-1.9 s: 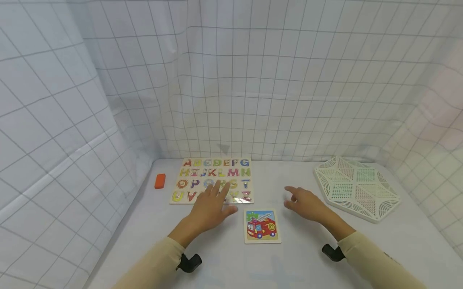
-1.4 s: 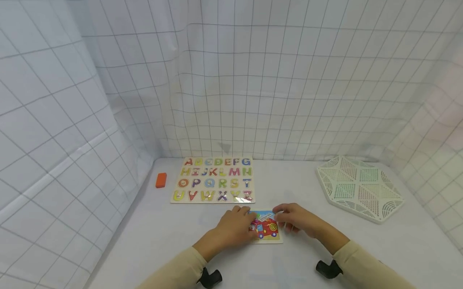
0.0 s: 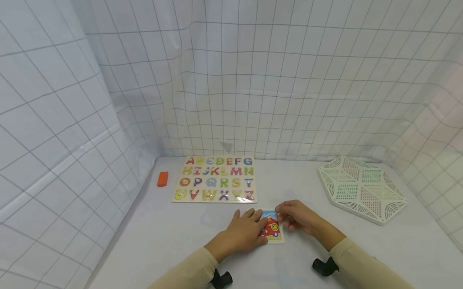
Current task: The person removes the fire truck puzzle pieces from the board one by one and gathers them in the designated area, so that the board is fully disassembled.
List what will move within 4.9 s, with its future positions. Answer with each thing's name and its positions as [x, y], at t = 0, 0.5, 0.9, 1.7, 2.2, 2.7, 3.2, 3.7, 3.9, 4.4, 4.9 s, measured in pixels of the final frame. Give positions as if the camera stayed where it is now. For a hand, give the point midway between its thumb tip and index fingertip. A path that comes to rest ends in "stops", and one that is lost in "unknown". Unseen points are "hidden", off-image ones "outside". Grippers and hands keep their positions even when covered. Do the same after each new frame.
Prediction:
blue sky puzzle piece with red patch: [273, 215] [273, 215] [273, 215] [268, 208] [269, 206] [269, 209] [272, 202] [297, 198] [307, 205] [328, 215] [326, 215]
right hand: [268, 211] [265, 211] [268, 212] [264, 213] [264, 204] [265, 208] [267, 204] [288, 197] [300, 203] [320, 213] [315, 210]

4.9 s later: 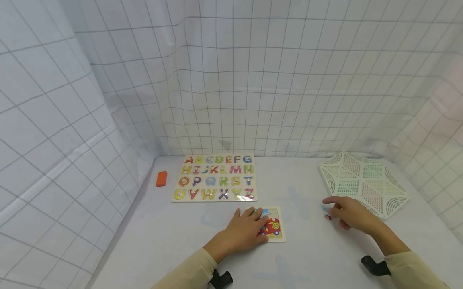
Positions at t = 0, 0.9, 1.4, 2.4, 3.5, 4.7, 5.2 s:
blue and green puzzle piece with ladder: [265, 212] [265, 212] [265, 213] [264, 213] [311, 205] hidden [313, 211]
left hand: [261, 228] [257, 231] [258, 232] [257, 232] [257, 233] [255, 231] [249, 232]
right hand: [316, 207] [263, 212] [261, 212] [262, 213] [309, 207] [285, 202] [256, 208]

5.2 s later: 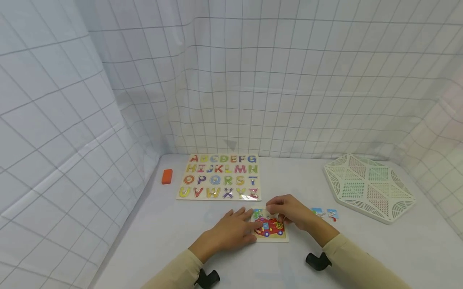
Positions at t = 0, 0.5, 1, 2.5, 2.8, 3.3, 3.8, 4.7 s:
green tree puzzle piece: [258, 214] [258, 214] [258, 214] [274, 204] [300, 197] [298, 209] [299, 210] hidden
right hand: [259, 207] [255, 211] [254, 210] [270, 202] [294, 197] [292, 207] [292, 207] [272, 220]

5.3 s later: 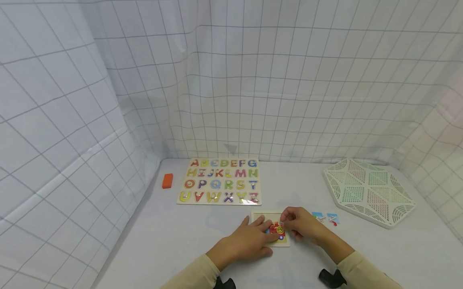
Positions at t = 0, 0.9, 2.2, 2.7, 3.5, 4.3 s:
red puzzle piece with yellow hose reel: [278, 229] [294, 225] [340, 235] stops
right hand: [273, 223] [291, 219] [315, 220] [280, 218] [264, 223] [262, 222]

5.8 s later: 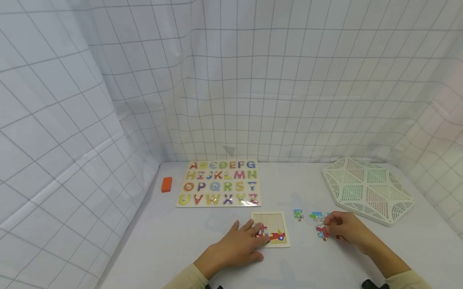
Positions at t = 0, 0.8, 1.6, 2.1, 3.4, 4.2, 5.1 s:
fire truck windshield puzzle piece: [261, 230] [261, 230] [259, 230] [260, 228] [298, 214] [300, 230] [302, 228]
right hand: [316, 227] [293, 217] [255, 226] [256, 227] [291, 214] [287, 223] [254, 235]

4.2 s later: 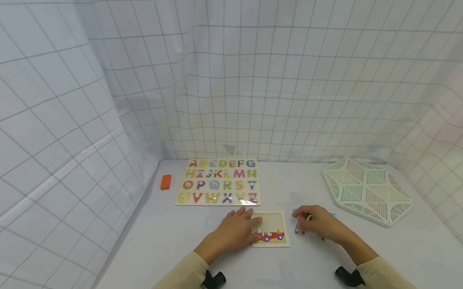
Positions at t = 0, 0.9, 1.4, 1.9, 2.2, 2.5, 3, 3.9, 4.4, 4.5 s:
fire truck front bumper puzzle piece: [260, 238] [258, 236] [260, 235] [262, 232] [272, 228] [292, 231] [304, 249] stops
right hand: [286, 222] [253, 235] [254, 231] [256, 226] [267, 223] [286, 226] [296, 242] [263, 228] [261, 233] [261, 234]

